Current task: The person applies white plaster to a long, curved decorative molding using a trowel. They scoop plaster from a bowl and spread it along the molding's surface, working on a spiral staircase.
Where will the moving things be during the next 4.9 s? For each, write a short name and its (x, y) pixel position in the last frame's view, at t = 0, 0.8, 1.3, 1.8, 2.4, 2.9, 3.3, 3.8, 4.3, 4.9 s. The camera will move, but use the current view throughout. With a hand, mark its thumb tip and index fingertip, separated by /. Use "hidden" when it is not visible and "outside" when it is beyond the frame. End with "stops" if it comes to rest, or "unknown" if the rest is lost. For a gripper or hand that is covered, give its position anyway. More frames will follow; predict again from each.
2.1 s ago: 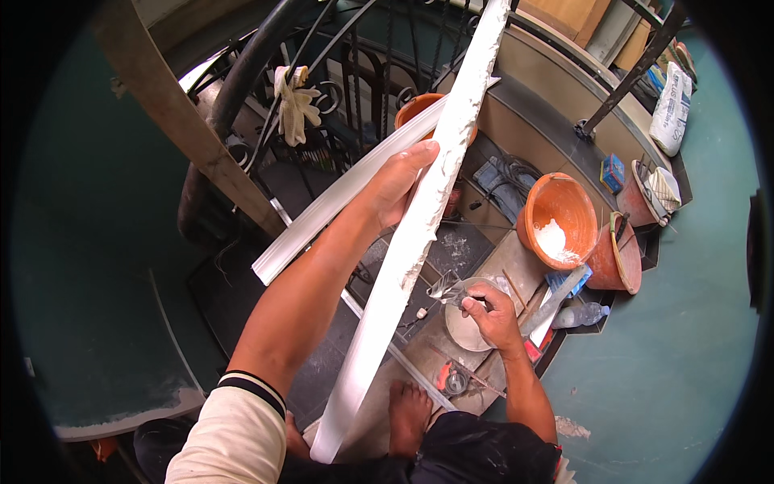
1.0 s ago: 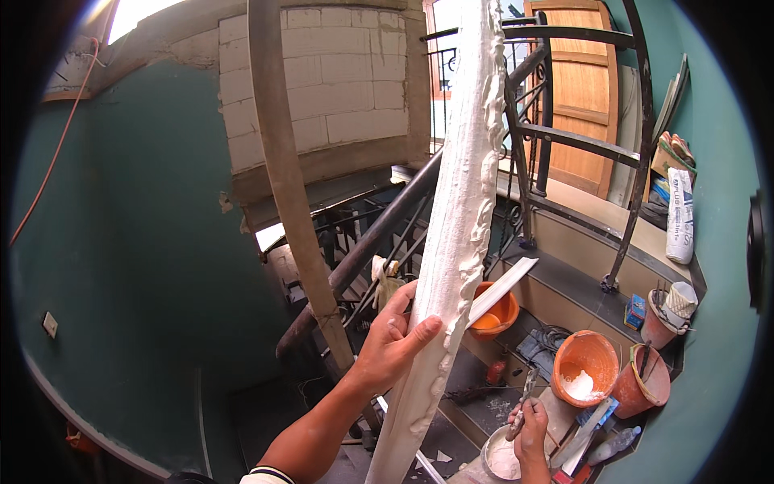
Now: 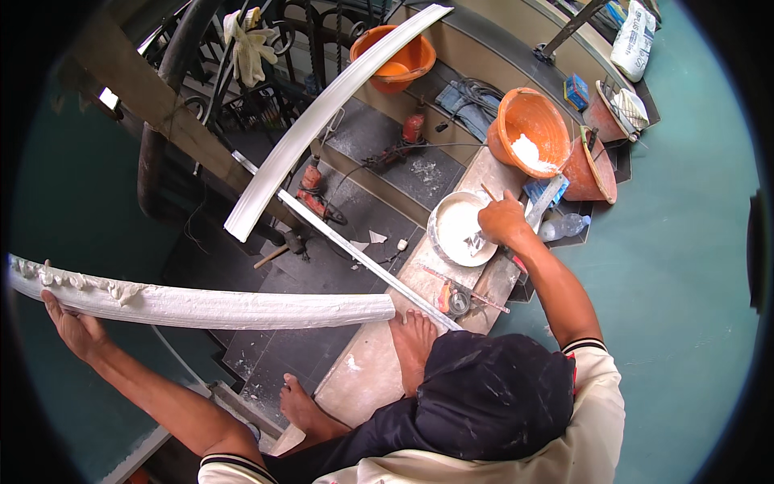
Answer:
long white plaster-coated molding: (193, 309) (254, 284) (280, 250) (270, 251) (267, 262) (271, 264) (274, 265) (282, 326) (281, 329) (289, 319)
small metal trowel: (479, 240) (473, 219) (399, 192) (285, 213) (326, 233) (270, 223) (334, 235) (473, 208) (452, 229) (455, 220)
left hand: (47, 292)/(49, 268) (139, 255)/(147, 237) (162, 235)/(170, 216) (159, 247)/(165, 230) (149, 265)/(154, 246) unknown
right hand: (492, 224)/(492, 228) (485, 218)/(484, 220) (409, 209)/(401, 198) (294, 229)/(285, 214) (337, 239)/(324, 230) (299, 219)/(281, 215) (358, 228)/(342, 224) (486, 201)/(489, 205) (461, 220)/(467, 223) (465, 217)/(469, 218)

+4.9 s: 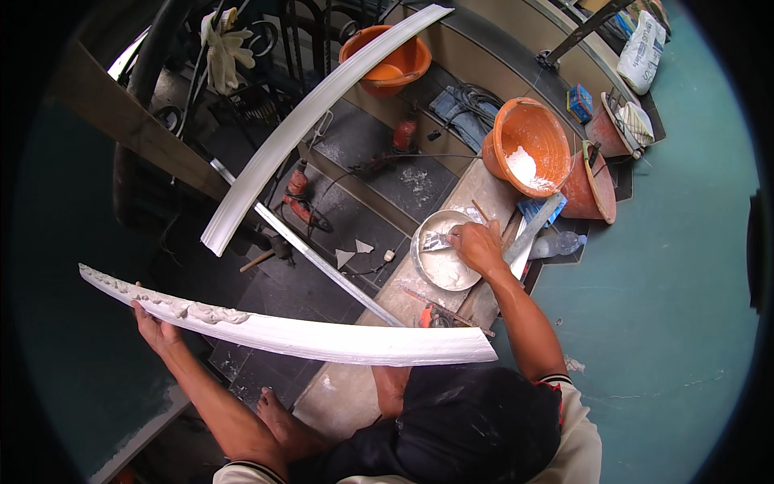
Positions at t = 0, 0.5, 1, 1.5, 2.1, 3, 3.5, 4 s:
long white plaster-coated molding: (269, 334) (280, 308) (275, 291) (266, 297) (270, 298) (265, 339) (260, 338) (270, 319)
small metal trowel: (440, 241) (460, 231) (315, 277) (347, 289) (305, 277) (447, 232) (436, 243) (463, 230)
left hand: (134, 300)/(138, 285) (148, 286)/(154, 270) (153, 270)/(158, 252) (144, 276)/(150, 257) (145, 279)/(151, 260) (127, 308)/(129, 292) (129, 314)/(131, 300) (141, 301)/(146, 285)
right hand: (450, 239)/(456, 239) (470, 240)/(468, 236) (319, 284)/(312, 276) (358, 292)/(350, 283) (327, 271)/(313, 269) (462, 223)/(466, 224) (445, 238)/(454, 242) (473, 238)/(471, 237)

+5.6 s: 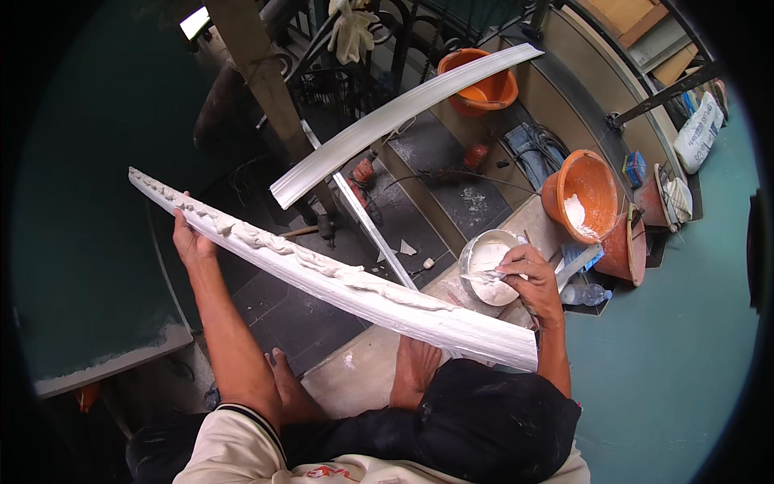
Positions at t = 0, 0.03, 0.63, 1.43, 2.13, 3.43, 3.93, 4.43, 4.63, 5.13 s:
long white plaster-coated molding: (312, 276) (310, 278) (279, 301) (302, 278) (299, 281) (275, 301) (280, 293) (293, 285) (297, 285) (293, 279)
small metal trowel: (489, 276) (497, 266) (478, 261) (455, 268) (482, 292) (502, 264) (499, 271) (505, 288) (499, 299) (513, 280)
left hand: (171, 212)/(180, 196) (170, 213)/(179, 198) (157, 237)/(163, 225) (176, 222)/(185, 207) (171, 221)/(179, 207) (155, 236)/(160, 223) (162, 235)/(168, 223) stops
right hand: (494, 280)/(493, 271) (506, 275)/(504, 266) (487, 258)/(495, 259) (462, 275)/(459, 260) (486, 296)/(489, 289) (522, 272)/(522, 271) (506, 278)/(506, 276) (508, 290)/(508, 279) (502, 297)/(502, 288) (524, 287)/(522, 274)

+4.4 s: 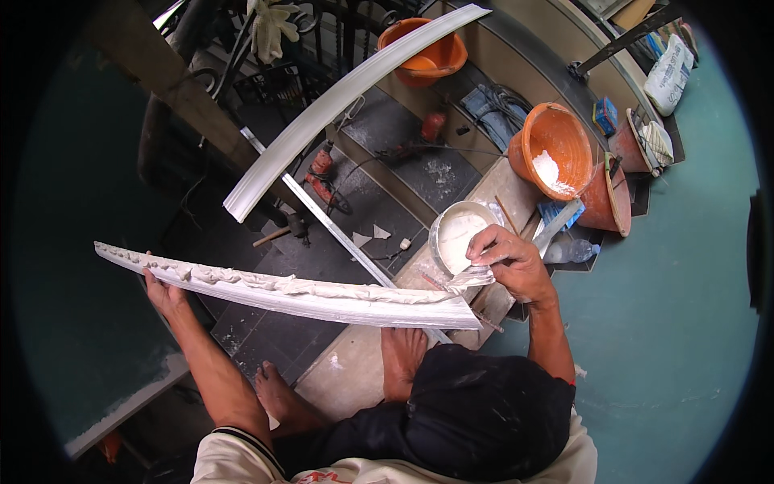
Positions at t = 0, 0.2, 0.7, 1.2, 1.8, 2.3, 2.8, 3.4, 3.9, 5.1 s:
long white plaster-coated molding: (273, 294) (277, 293) (272, 288) (272, 279) (305, 210) (312, 175) (330, 170) (353, 167) (357, 166) (372, 159)
small metal trowel: (475, 275) (470, 287) (485, 263) (477, 243) (487, 250) (462, 247) (517, 226) (546, 170) (555, 174) (537, 160)
left hand: (145, 267)/(148, 252) (145, 266)/(149, 251) (142, 271)/(145, 254) (141, 271)/(144, 255) (143, 256)/(148, 241) (154, 244)/(161, 232) (176, 228)/(183, 219) (184, 219)/(194, 212) (188, 219)/(197, 212) (203, 216)/(213, 210)
right hand: (480, 276)/(477, 266) (474, 284)/(471, 276) (498, 268)/(492, 257) (507, 247)/(497, 237) (502, 246)/(502, 249) (475, 249)/(477, 247) (520, 243)/(516, 232) (530, 181)/(541, 183) (536, 184)/(551, 186) (514, 173)/(535, 174)

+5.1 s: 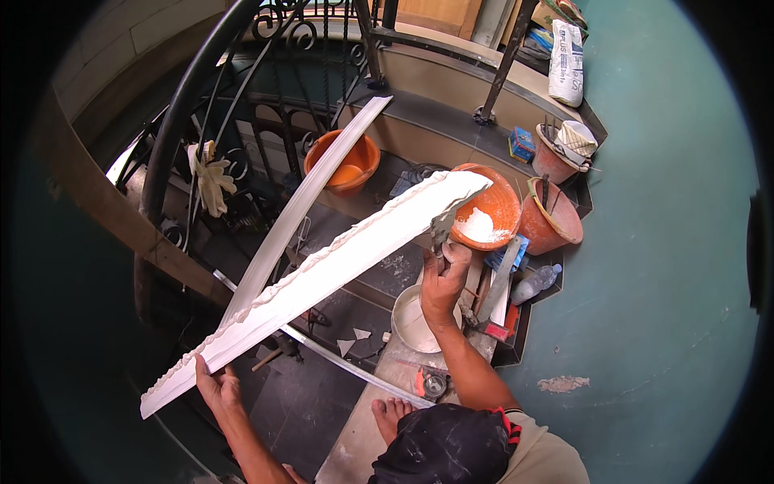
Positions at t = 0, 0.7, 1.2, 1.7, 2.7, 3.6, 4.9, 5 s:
long white plaster-coated molding: (318, 277) (310, 275) (294, 279) (294, 275) (310, 284) (320, 275) (299, 285) (298, 288)
small metal trowel: (440, 235) (427, 258) (430, 303) (423, 331) (444, 233) (408, 241) (423, 329) (418, 325)
left hand: (195, 352)/(202, 346) (193, 352)/(198, 346) (189, 356)/(194, 350) (187, 361)/(190, 354) (206, 351)/(211, 347) (216, 347)/(223, 342) (202, 357)/(208, 353) (204, 358)/(210, 355)
right hand: (426, 254)/(442, 248) (419, 278)/(429, 271) (445, 303)/(447, 301) (435, 317)/(437, 312) (432, 257)/(438, 248) (398, 265)/(411, 250) (432, 319)/(438, 315) (429, 318)/(438, 314)

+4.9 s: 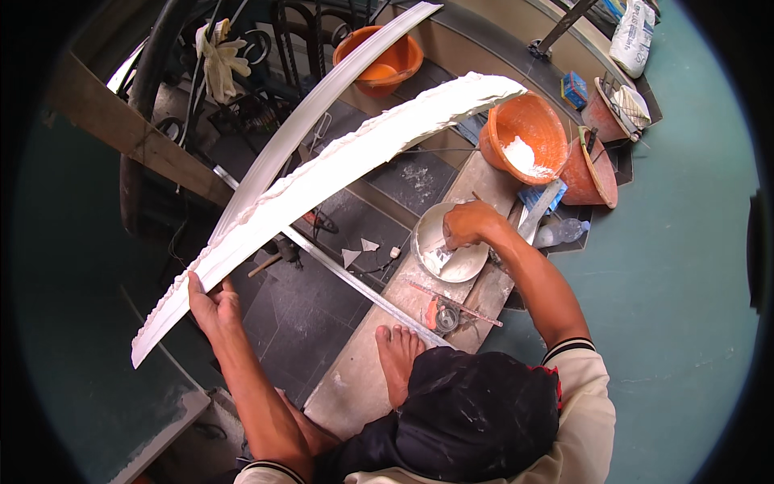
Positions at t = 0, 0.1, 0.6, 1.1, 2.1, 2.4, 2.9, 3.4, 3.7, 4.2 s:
long white plaster-coated molding: (310, 185) (308, 189) (323, 198) (350, 197) (362, 204) (360, 202) (358, 201) (355, 204) (358, 206) (352, 207)
small metal trowel: (443, 254) (438, 249) (477, 223) (472, 180) (458, 202) (440, 206) (441, 201) (415, 213) (455, 198) (413, 214)
left hand: (189, 270)/(196, 264) (192, 271)/(198, 266) (212, 265)/(219, 261) (239, 250)/(248, 245) (258, 247)/(266, 239) (261, 248)/(268, 240) (259, 249)/(269, 239) (264, 246)/(272, 236) stops
right hand: (455, 245)/(462, 242) (452, 243)/(462, 240) (486, 236)/(483, 238) (457, 196)/(462, 192) (443, 217)/(454, 210) (434, 230)/(445, 219) (427, 225)/(445, 212) (408, 234)/(428, 222) (443, 215)/(463, 208) (397, 237)/(419, 224)

